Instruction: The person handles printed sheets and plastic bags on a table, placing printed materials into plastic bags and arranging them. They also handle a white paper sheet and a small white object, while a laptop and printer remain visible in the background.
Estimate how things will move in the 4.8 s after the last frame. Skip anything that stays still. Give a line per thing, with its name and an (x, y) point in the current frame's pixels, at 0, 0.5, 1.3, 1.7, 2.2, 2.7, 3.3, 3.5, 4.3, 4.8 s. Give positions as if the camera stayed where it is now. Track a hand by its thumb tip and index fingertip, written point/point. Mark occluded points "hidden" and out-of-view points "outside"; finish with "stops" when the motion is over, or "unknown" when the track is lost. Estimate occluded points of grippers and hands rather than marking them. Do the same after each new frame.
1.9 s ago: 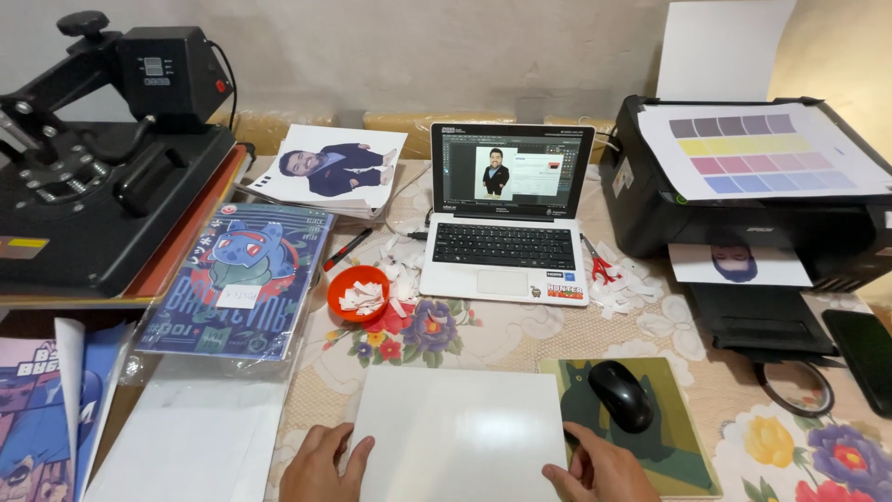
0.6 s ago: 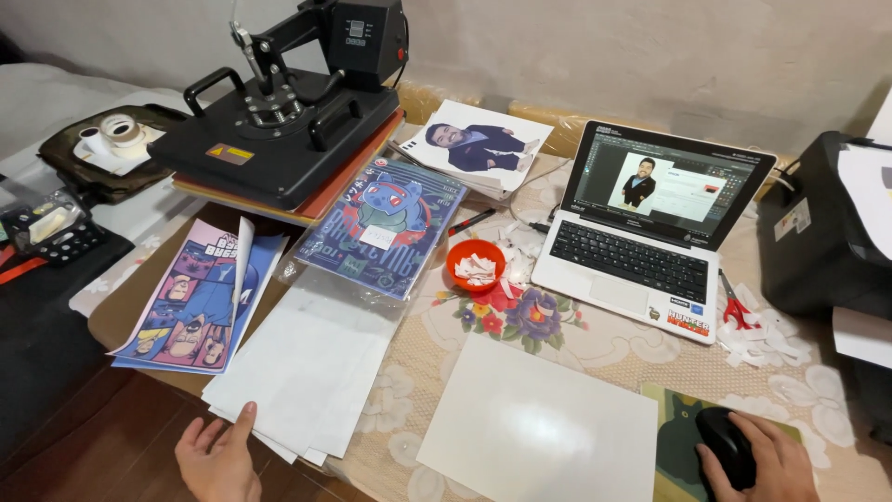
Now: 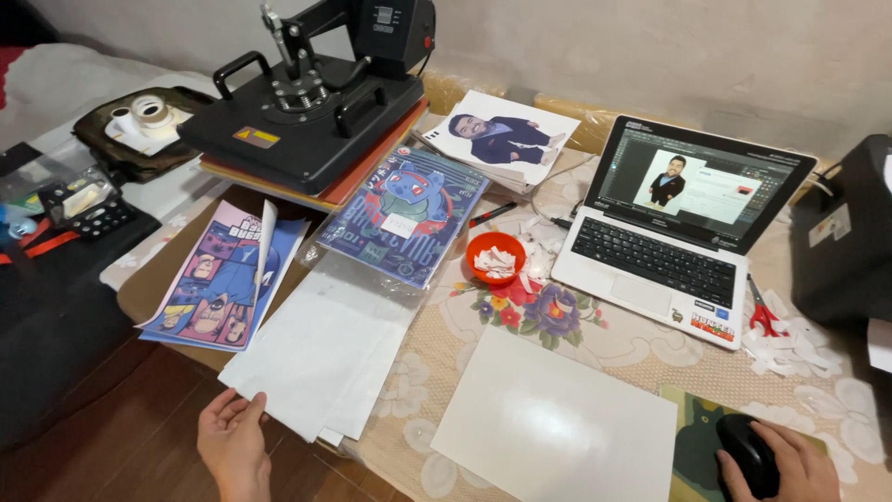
glossy white sheet: (557, 423) (557, 423) (557, 423) (557, 423) (551, 418) (438, 365) (287, 410) (296, 387) (291, 324) (293, 321)
matte white paper sheet: (309, 349) (296, 358) (263, 388) (336, 380) (145, 419) stops
left hand: (262, 395)/(232, 392) (253, 396)/(210, 398) (167, 436)/(148, 415) (240, 409)/(195, 408) (457, 415)/(435, 371) (343, 405)/(343, 364) (202, 438)/(197, 401) (214, 426)/(208, 391) (229, 374)/(222, 353) (248, 376)/(237, 359)
right hand: (720, 454)/(755, 423) (723, 453)/(758, 422) (671, 497)/(701, 454) (666, 483)/(692, 444) (660, 451)/(667, 420) (557, 317)/(553, 287) (391, 290)/(384, 249) (401, 270)/(390, 244) (417, 253)/(390, 245) (420, 266)/(392, 259)

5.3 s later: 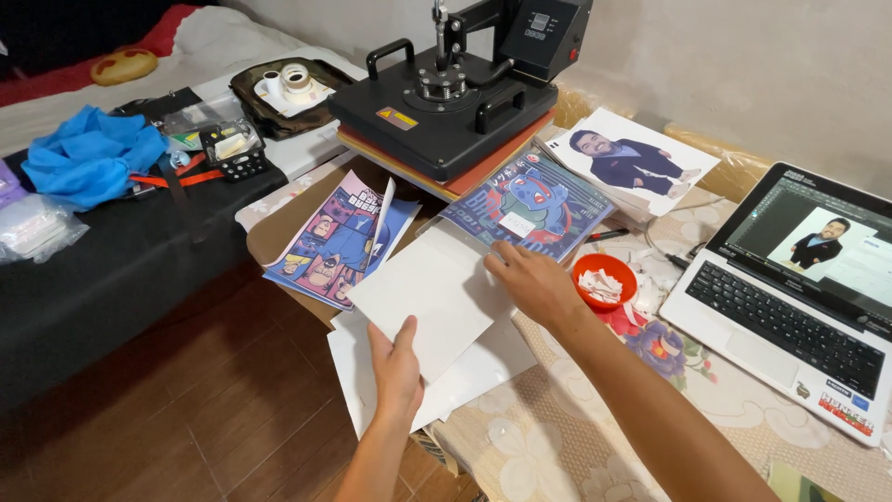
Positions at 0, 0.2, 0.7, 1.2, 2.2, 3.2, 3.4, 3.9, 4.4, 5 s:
glossy white sheet: (432, 293) (453, 273) (457, 247) (457, 248) hidden hidden hidden hidden hidden hidden
clear plastic bag of prints with a white label: (521, 216) (523, 217) (520, 220) (521, 222) (621, 244) stops
bunch of pink and blue Breaking Bad prints: (340, 241) (340, 241) (340, 241) (340, 241) (339, 243) (330, 242) (334, 244) (344, 242) (350, 239) (323, 231)
left hand: (412, 319)/(391, 309) (436, 307)/(440, 301) (472, 273)/(466, 278) (414, 267)/(401, 273) (309, 271)/(287, 267) (279, 254)/(266, 256) (289, 271)/(273, 274) (309, 259)/(267, 267) (316, 268)/(271, 274) (287, 237)/(256, 225)
right hand: (522, 275)/(497, 267) (511, 268)/(492, 267) (500, 270)/(490, 272) (502, 273)/(496, 272) (492, 309)/(488, 291) (484, 329)/(477, 311) (484, 335)/(479, 316) (491, 339)/(486, 319) (503, 348)/(500, 327) (523, 361)/(522, 330)

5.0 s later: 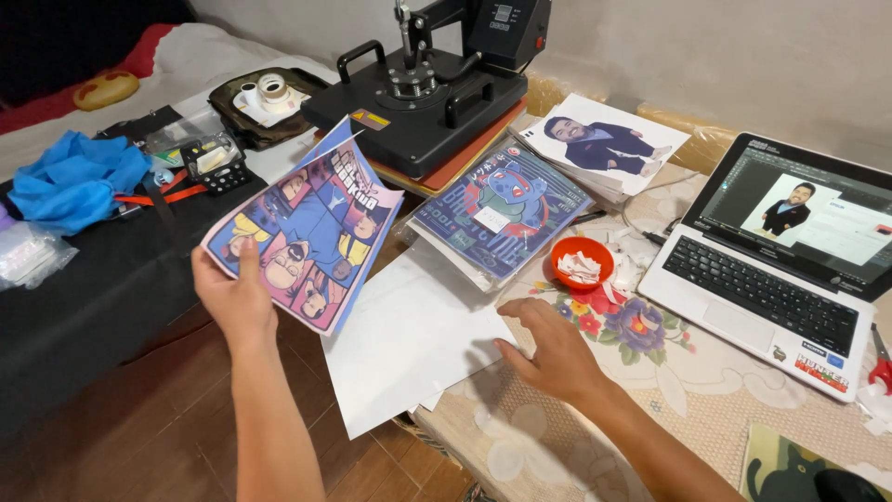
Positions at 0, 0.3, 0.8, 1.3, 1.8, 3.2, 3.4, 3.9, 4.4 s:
bunch of pink and blue Breaking Bad prints: (302, 233) (401, 262) (715, 414) (794, 417) (777, 415) (781, 421) (782, 423) (789, 422) (779, 416)
left hand: (263, 239)/(232, 230) (306, 259)/(270, 229) (636, 314)/(628, 290) (652, 340)/(624, 312) (610, 374)/(647, 314) (615, 376)/(657, 341) (617, 378)/(658, 342) (618, 377)/(658, 336) (619, 376)/(657, 334)
right hand: (503, 343)/(499, 313) (606, 316)/(623, 271) outside outside outside outside outside outside outside

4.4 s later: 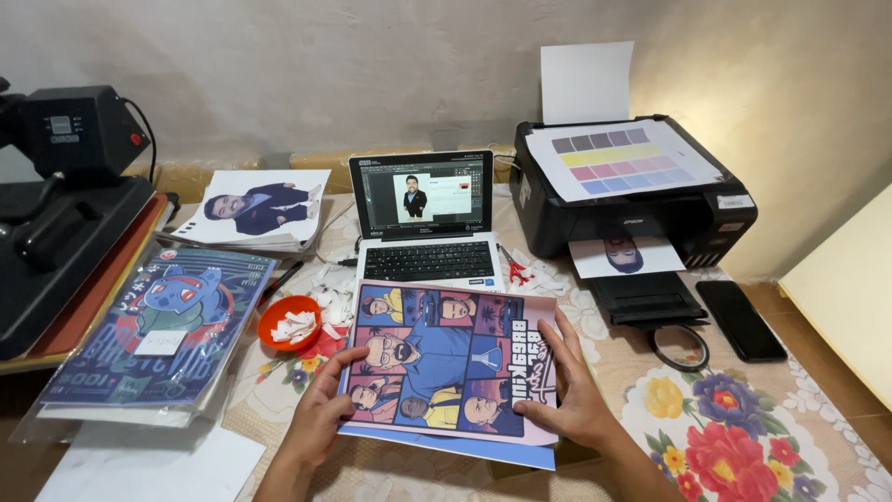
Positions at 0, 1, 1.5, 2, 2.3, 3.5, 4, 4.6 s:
bunch of pink and blue Breaking Bad prints: (450, 364) (450, 365) (460, 383) (458, 369) (444, 385) (433, 373) (440, 385) (428, 387)
left hand: (356, 412)/(367, 354) (351, 413)/(361, 346) (359, 421)/(374, 352) (381, 421)/(359, 435) (419, 428)/(402, 423) (377, 392)/(362, 351) (377, 409)/(368, 349) (372, 412)/(374, 437)
right hand: (517, 406)/(539, 324) (519, 424)/(545, 321) (550, 372)/(558, 329) (535, 376)/(558, 330) (519, 393)/(541, 344) (492, 367)/(489, 329) (498, 388)/(484, 343) (477, 402)/(485, 355)

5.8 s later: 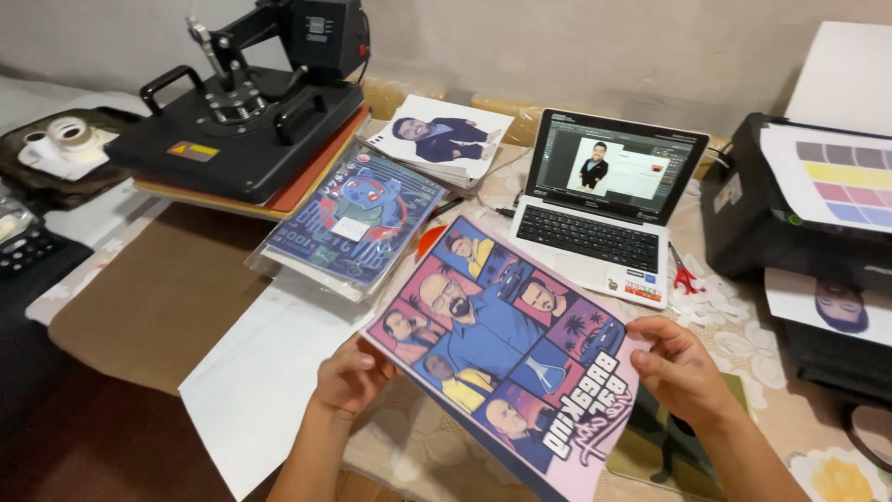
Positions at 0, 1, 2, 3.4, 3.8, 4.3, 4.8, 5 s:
bunch of pink and blue Breaking Bad prints: (505, 349) (252, 417) (241, 358) (216, 335) (210, 345) (219, 342) (225, 331) (220, 333)
left hand: (382, 363)/(407, 328) (173, 448)/(185, 441) (160, 396)/(172, 376) (143, 366)/(143, 362) (145, 378)/(146, 375) (151, 380)/(149, 378) (147, 368)/(140, 370) (142, 367)/(137, 367)
right hand: (634, 359)/(627, 332) (354, 397)/(343, 330) (316, 338)/(332, 279) (312, 349)/(342, 285) (300, 345)/(299, 278) (308, 337)/(304, 289) (334, 326)/(322, 294) (334, 314)/(293, 294)

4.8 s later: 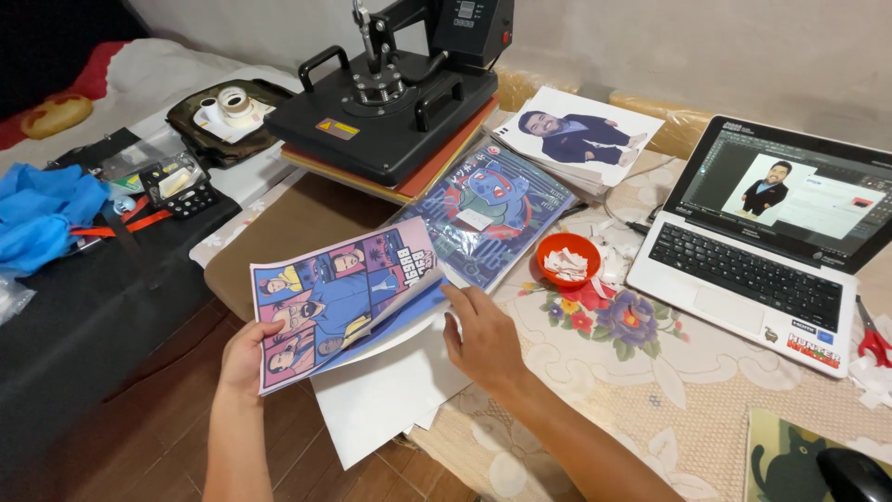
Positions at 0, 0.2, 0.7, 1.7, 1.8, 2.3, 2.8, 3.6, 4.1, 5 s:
clear plastic bag of prints with a white label: (479, 212) (478, 217) (481, 213) (489, 220) (489, 222) (490, 220) (492, 210) (461, 235) stops
bunch of pink and blue Breaking Bad prints: (348, 300) (345, 302) (351, 298) (381, 286) (384, 284) (419, 266) (433, 258) (446, 250) (460, 243) (470, 227)
left hand: (284, 322)/(278, 321) (282, 320)/(277, 319) (288, 327)/(284, 322) (325, 320)/(320, 308) (328, 316)/(322, 303) (355, 286)/(351, 275) (369, 282)/(367, 273) (385, 261)/(384, 274) (381, 258)/(374, 254) (403, 255)/(381, 267)
right hand: (451, 317)/(445, 284) (456, 306)/(423, 280) (447, 292)/(442, 292) (462, 305)/(461, 284) (491, 283)/(522, 263) (497, 272)/(517, 245) (545, 214)/(566, 201) (507, 232)/(547, 195) (509, 231)/(570, 204) (504, 235)/(543, 207)

